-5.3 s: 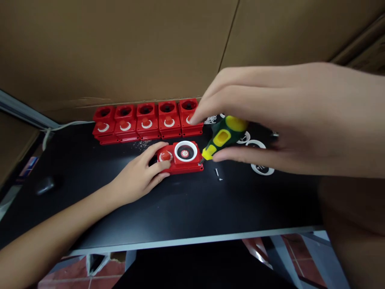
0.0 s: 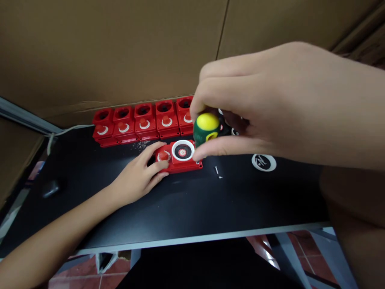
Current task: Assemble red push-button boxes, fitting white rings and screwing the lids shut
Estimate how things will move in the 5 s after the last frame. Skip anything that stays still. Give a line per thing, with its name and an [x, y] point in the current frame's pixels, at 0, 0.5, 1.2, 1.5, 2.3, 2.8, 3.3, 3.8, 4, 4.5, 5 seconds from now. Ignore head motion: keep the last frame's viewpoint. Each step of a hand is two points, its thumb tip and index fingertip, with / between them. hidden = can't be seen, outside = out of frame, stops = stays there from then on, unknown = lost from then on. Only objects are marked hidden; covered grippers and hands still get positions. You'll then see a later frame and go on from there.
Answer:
red push-button box with white rings: [179, 157] [179, 157] [178, 158] [179, 157] [179, 156] [178, 158] [177, 161] [175, 176] [180, 176] [174, 172] [170, 172]
green and yellow screwdriver: [206, 131] [207, 135] [208, 131] [214, 138] [207, 135] [276, 141] [238, 158] [223, 165] [239, 140] [233, 161] [227, 169]
left hand: [163, 171]/[168, 166] [164, 171]/[167, 166] [164, 170]/[168, 166] [163, 171]/[169, 165] [164, 171]/[169, 165] [167, 173]/[167, 163] [153, 169]/[154, 156] [155, 185]/[165, 188] [163, 185]/[177, 182] [171, 185]/[168, 180] [165, 181]/[164, 165]
right hand: [193, 149]/[198, 124] [205, 120]/[209, 129] [178, 141]/[217, 111] [216, 146]/[207, 139] [201, 148]/[207, 134] [246, 138]/[247, 144] [208, 175]/[208, 173] [216, 161]/[200, 147] [231, 143]/[223, 133] [220, 163]/[223, 162] [217, 167]/[214, 167]

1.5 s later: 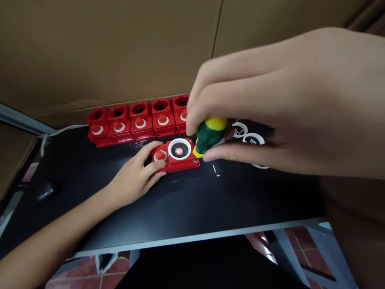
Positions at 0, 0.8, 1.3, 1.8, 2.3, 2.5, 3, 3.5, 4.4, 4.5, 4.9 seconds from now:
red push-button box with white rings: [176, 156] [176, 155] [175, 157] [174, 160] [172, 175] [177, 175] [171, 172] [166, 171] [178, 190] stops
green and yellow screwdriver: [208, 136] [202, 133] [272, 138] [235, 156] [220, 163] [236, 138] [230, 159] [225, 167] [233, 174] [234, 179] [217, 180]
small silver screw: [214, 168] [214, 168] [214, 168] [214, 168] [214, 168] [214, 168] [214, 168] [206, 169] [193, 170] [191, 173] [187, 176]
left hand: [160, 170]/[166, 164] [161, 170]/[166, 164] [164, 173]/[163, 162] [150, 169]/[150, 155] [151, 185]/[161, 188] [160, 185]/[173, 181] [168, 184]/[165, 180] [162, 181]/[161, 164] [176, 206]/[180, 191] stops
right hand: [210, 144]/[201, 137] [196, 147]/[202, 132] [241, 135]/[242, 141] [205, 174]/[205, 172] [213, 159]/[197, 145] [228, 140]/[220, 131] [218, 161]/[221, 160] [214, 165]/[211, 165] [210, 171]/[206, 171] [209, 174]/[205, 174] [202, 179]/[196, 177]

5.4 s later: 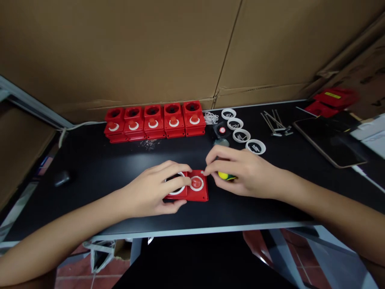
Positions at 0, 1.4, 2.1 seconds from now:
red push-button box with white rings: [188, 186] [190, 167] [191, 166]
green and yellow screwdriver: [227, 175] [222, 120] [219, 116]
small silver screw: [203, 172] [205, 144] [202, 147]
left hand: [183, 196]/[191, 186] [196, 177]/[194, 158] [196, 176]/[194, 159]
right hand: [214, 172]/[210, 173] [208, 101]/[229, 117] [211, 83]/[220, 101]

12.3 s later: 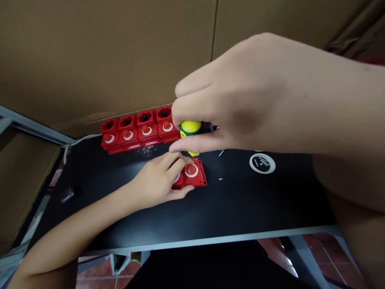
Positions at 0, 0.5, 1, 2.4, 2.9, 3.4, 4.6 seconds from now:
green and yellow screwdriver: [191, 135] [179, 138] [185, 140] hidden [196, 129] hidden [188, 135]
right hand: [169, 142]/[208, 126] [220, 140]/[184, 127] [189, 132]/[179, 137] unknown

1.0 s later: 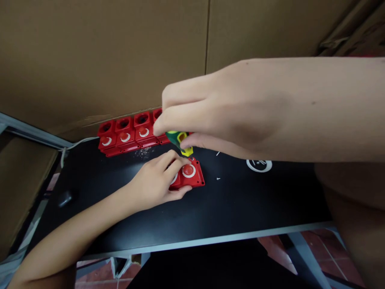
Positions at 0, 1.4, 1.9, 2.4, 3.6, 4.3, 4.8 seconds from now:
green and yellow screwdriver: [180, 141] hidden [191, 130] hidden [184, 136] stops

